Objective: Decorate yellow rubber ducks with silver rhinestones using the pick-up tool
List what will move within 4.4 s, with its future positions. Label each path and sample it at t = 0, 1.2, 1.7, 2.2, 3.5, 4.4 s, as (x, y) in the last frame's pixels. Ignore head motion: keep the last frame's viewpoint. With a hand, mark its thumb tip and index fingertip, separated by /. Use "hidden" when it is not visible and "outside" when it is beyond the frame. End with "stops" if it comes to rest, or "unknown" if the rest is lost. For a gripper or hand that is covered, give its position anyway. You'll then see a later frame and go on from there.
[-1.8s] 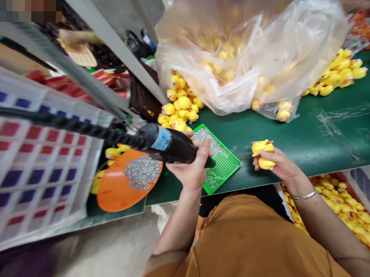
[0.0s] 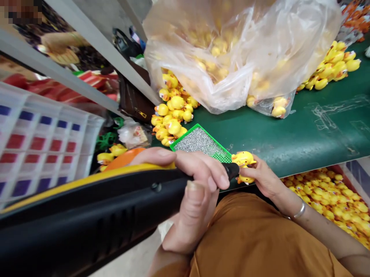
yellow toy duck: (245, 165) (245, 168) (247, 167) (241, 163) (245, 154) (246, 146)
right hand: (234, 171)/(236, 158) (233, 175)/(237, 158) (232, 171)/(235, 154) (230, 168)/(235, 147) (233, 153)/(235, 156) (234, 149)/(236, 146)

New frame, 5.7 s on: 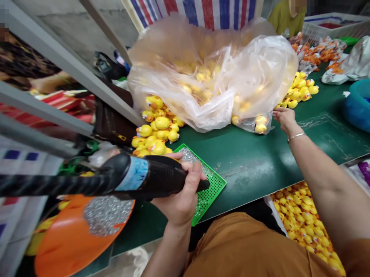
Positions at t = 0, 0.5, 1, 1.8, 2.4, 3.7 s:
black electric screwdriver with blue label: (155, 176) (161, 171) (140, 174) (148, 173) (143, 176) (157, 183)
yellow toy duck: (261, 125) (263, 124) (284, 138) (256, 159) (236, 175) (233, 184)
left hand: (199, 161)/(182, 157) (201, 159)/(185, 155) (184, 160)/(167, 158) (184, 164)/(168, 160) (180, 166)/(164, 163) (190, 173)/(175, 172)
right hand: (271, 113)/(271, 112) (261, 120)/(266, 118) (278, 135)/(283, 133) unknown

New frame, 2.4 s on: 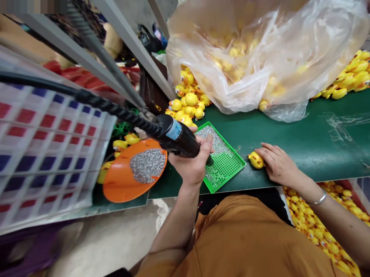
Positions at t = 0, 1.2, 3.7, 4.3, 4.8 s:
black electric screwdriver with blue label: (180, 138) (190, 148) hidden (191, 135) (206, 135)
left hand: (211, 137)/(197, 131) (218, 146)/(205, 142) unknown
right hand: (267, 162)/(253, 150) (246, 168)/(246, 164) unknown

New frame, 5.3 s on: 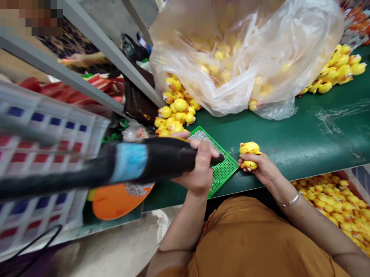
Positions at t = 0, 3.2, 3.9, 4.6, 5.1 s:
black electric screwdriver with blue label: (159, 159) (179, 141) (183, 146) (161, 144) (167, 141)
yellow toy duck: hidden (305, 96) (267, 145) (257, 153) (202, 139)
left hand: (208, 140)/(190, 137) (216, 133)/(201, 127) (220, 140)/(206, 139) (194, 134)/(182, 134) unknown
right hand: (238, 155)/(240, 157) (307, 93)/(312, 93) (276, 142)/(274, 142) (253, 157)/(248, 147) (197, 146)/(197, 144)

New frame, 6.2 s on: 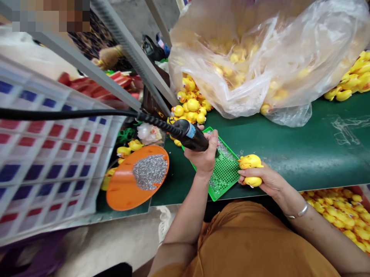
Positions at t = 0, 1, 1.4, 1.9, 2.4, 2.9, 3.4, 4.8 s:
black electric screwdriver with blue label: (193, 137) (157, 206) (191, 179) (185, 182) (185, 141) (194, 139) (159, 156) hidden
yellow toy duck: (251, 169) (255, 161) (258, 160) (256, 159) (268, 158) (260, 166) (254, 169) (254, 171)
left hand: (216, 131)/(204, 128) (239, 173)/(224, 159) (251, 159)/(245, 155) (245, 161)/(228, 150) (212, 134)/(199, 130) (218, 133)/(204, 130) (207, 137)/(187, 135) unknown
right hand: (238, 173)/(240, 169) (243, 156)/(244, 159) (245, 159)/(247, 157) (242, 157)/(245, 155) (255, 155)/(257, 150) (248, 168)/(253, 152) (241, 170)/(248, 159) (242, 175)/(245, 163)

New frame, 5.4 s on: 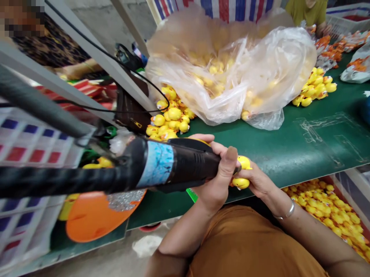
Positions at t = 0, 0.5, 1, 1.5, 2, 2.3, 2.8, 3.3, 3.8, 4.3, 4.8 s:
black electric screwdriver with blue label: (176, 164) (144, 167) (148, 146) (124, 147) (136, 146) (167, 140) (168, 145) (178, 143) (146, 159) (130, 191) (177, 157)
yellow toy duck: (242, 172) (278, 175) hidden hidden hidden hidden hidden hidden hidden hidden hidden
yellow toy duck: hidden hidden hidden (185, 118) (212, 121) (233, 145) (241, 166) (239, 173) (235, 173) stops
left hand: (234, 148)/(211, 140) (218, 152)/(201, 141) (183, 141)/(167, 138) (167, 140)/(152, 139) (171, 140)/(155, 138) (192, 139)/(178, 136) (195, 140)/(182, 137) (201, 139)/(189, 137) (190, 142)/(171, 141) (198, 163)/(181, 152) (223, 148)/(205, 140)
right hand: (231, 175)/(234, 162) (268, 177)/(272, 164) (272, 164)/(272, 160) (182, 131)/(183, 120) (211, 131)/(212, 121) (232, 153)/(231, 141) (234, 171)/(233, 162) (229, 179)/(228, 168) (225, 178)/(228, 166) (222, 176)/(226, 167) (223, 175)/(227, 167)

